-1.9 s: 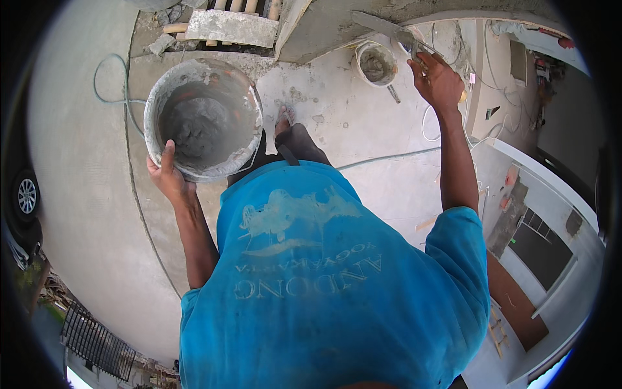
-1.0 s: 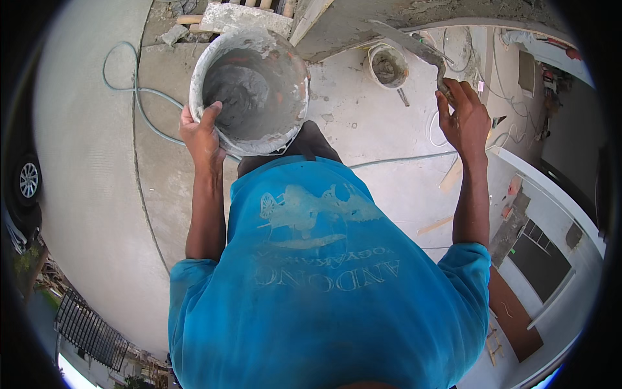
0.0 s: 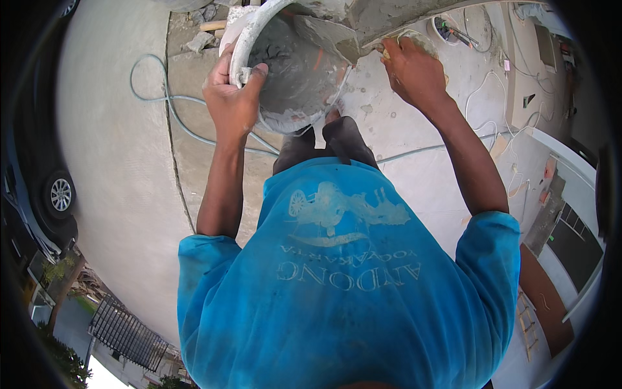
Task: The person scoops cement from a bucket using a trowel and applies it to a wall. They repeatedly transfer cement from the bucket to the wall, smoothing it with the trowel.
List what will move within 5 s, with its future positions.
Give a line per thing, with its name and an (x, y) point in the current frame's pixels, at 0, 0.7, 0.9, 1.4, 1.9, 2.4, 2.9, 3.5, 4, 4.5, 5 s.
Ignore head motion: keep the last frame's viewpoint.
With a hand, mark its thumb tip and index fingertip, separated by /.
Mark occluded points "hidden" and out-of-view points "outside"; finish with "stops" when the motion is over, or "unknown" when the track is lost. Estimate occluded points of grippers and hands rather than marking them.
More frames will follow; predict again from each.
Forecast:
cement-crusted pink bucket: (287, 63) (332, 59) (319, 48) (269, 41) (230, 27) (238, 29) (223, 31) (220, 34) (247, 31) (308, 21) (348, 53)
wooden-handled trowel: (340, 43) (310, 87) (323, 72) (391, 48) (385, 20) outside (380, 33) (400, 10) outside (339, 46) (395, 66)
left hand: (263, 65)/(247, 43) (313, 51)/(290, 31) (275, 41)/(260, 35) (239, 28)/(231, 16) (198, 16)/(199, 5) (205, 17)/(208, 5) (190, 20)/(194, 8) (183, 24)/(188, 12) (213, 17)/(216, 4) (254, 41)/(254, 6) (304, 81)/(299, 40)
right hand: (385, 62)/(381, 46) (334, 120)/(335, 100) (337, 119)/(337, 106) (349, 60)/(357, 59) (350, 3)/(366, 20) outside (344, 27)/(351, 33) outside/(369, 5) (372, 10)/(390, 15) (338, 98)/(350, 83) (434, 110)/(430, 88)

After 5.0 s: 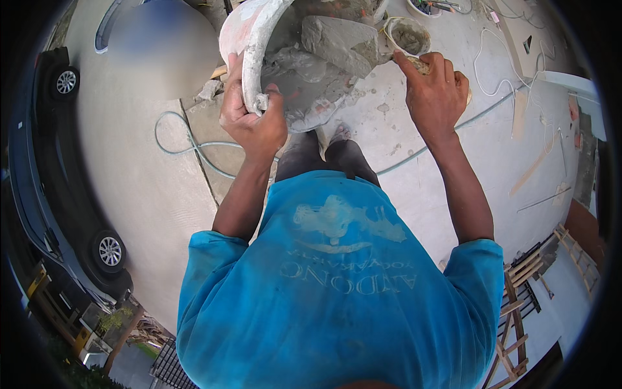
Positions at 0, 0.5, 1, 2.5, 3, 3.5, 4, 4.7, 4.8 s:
cement-crusted pink bucket: (296, 53) (301, 43) (302, 58) (306, 94) (307, 96) (306, 96) (303, 97) (314, 75) (312, 66)
wooden-handled trowel: (355, 49) (323, 81) (369, 41) outside outside outside outside outside (361, 15)
left hand: (270, 92)/(252, 60) (295, 77)/(270, 42) (262, 70)/(252, 71) (276, 119)/(268, 124) (278, 122)/(268, 128) (278, 122)/(267, 128) (274, 123)/(265, 128) (287, 99)/(270, 97) (290, 92)/(269, 88)
right hand: (412, 74)/(395, 54) (361, 110)/(348, 92) (406, 73)/(403, 54) (400, 10)/(395, 1) outside outside outside outside (426, 35)/(415, 16)

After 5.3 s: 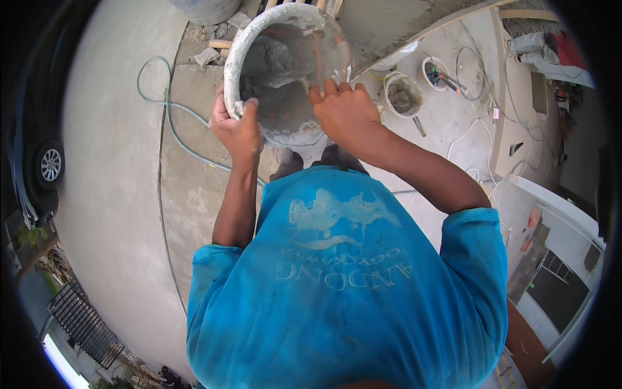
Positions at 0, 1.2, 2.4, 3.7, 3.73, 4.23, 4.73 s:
cement-crusted pink bucket: (288, 74) (287, 65) (284, 85) (274, 94) stops
wooden-handled trowel: (294, 78) (296, 93) hidden outside outside hidden outside
left hand: (251, 101)/(236, 80) (260, 77)/(239, 68) (246, 92)/(238, 90) (238, 101)/(229, 98) (237, 102)/(228, 100) (240, 95)/(231, 93) (240, 97)/(231, 95)
right hand: (333, 109)/(325, 92) (328, 128)/(327, 111) unknown

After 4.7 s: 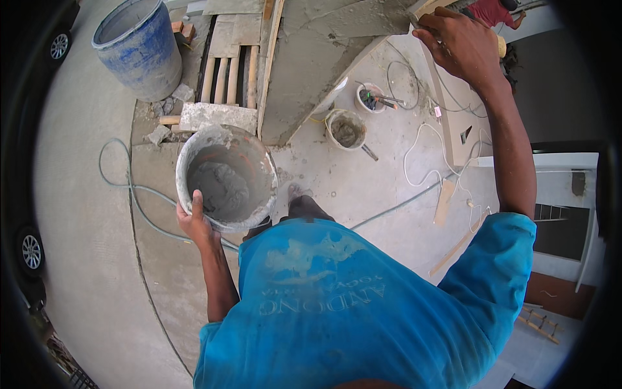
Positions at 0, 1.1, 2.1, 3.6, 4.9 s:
cement-crusted pink bucket: (226, 177) (229, 163) (225, 157) (223, 163) (232, 165)
wooden-handled trowel: (394, 18) (242, 162) (241, 170) outside hidden
left hand: (197, 190)/(189, 187) (214, 184)/(199, 164) (199, 185)/(183, 171) (190, 184)/(182, 178) (196, 181)/(190, 177)
right hand: (425, 32)/(431, 28) (258, 185)/(254, 170) (286, 169)/(276, 165) (450, 24)/(451, 12) unknown

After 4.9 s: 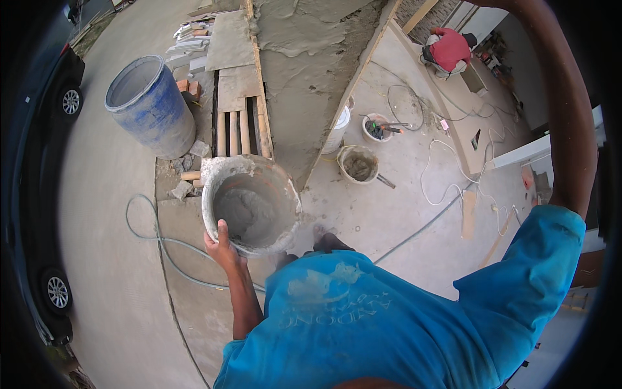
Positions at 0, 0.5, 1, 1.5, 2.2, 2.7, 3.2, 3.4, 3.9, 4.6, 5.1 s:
cement-crusted pink bucket: (252, 204) (245, 213) (250, 208) (255, 205) (252, 198) (253, 190) (251, 188) (248, 186) (250, 188) (255, 195) (255, 198)
wooden-handled trowel: hidden outside outside outside (257, 212) (266, 191) (266, 189) (259, 203) (291, 175) outside (334, 2)
left hand: (221, 220)/(215, 218) (220, 225)/(214, 223) (222, 224)/(214, 221) (229, 220)/(220, 216) (236, 217)/(221, 198) (231, 218)/(215, 200) (229, 216)/(213, 202) (229, 220)/(209, 201) (218, 213)/(209, 205) (224, 211)/(217, 207) (226, 214)/(219, 209)
right hand: outside (432, 7)/outside (386, 17)/(389, 3) (437, 2)/outside (286, 229)/(275, 220) (296, 205)/(285, 194) (310, 191)/(290, 183) (294, 212)/(281, 200) (325, 198)/(327, 183) (419, 34)/(413, 53) (354, 46)/(342, 63)

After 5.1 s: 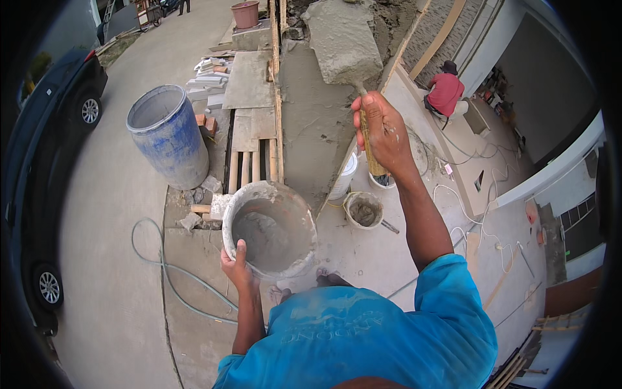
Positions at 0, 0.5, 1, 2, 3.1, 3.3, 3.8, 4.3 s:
cement-crusted pink bucket: (269, 230) (267, 230) (265, 220) (267, 227) (269, 230) (271, 229) (246, 231) (250, 243)
wooden-handled trowel: (350, 58) (360, 118) (294, 209) (343, 173) (419, 56) (307, 202) (264, 230) (278, 245)
left hand: (241, 241)/(234, 237) (239, 242)/(229, 234) (244, 245)/(228, 230) (241, 250)/(227, 239) (247, 251)/(234, 239) (252, 248)/(241, 236) (241, 249)/(229, 230) (248, 265)/(247, 253)
right hand: (365, 97)/(354, 112) (367, 164)/(365, 163) (336, 211)/(322, 202) (374, 198)/(376, 183) (444, 112)/(442, 117) (342, 239)/(347, 228) (282, 255)/(275, 243) (282, 262)/(289, 257)

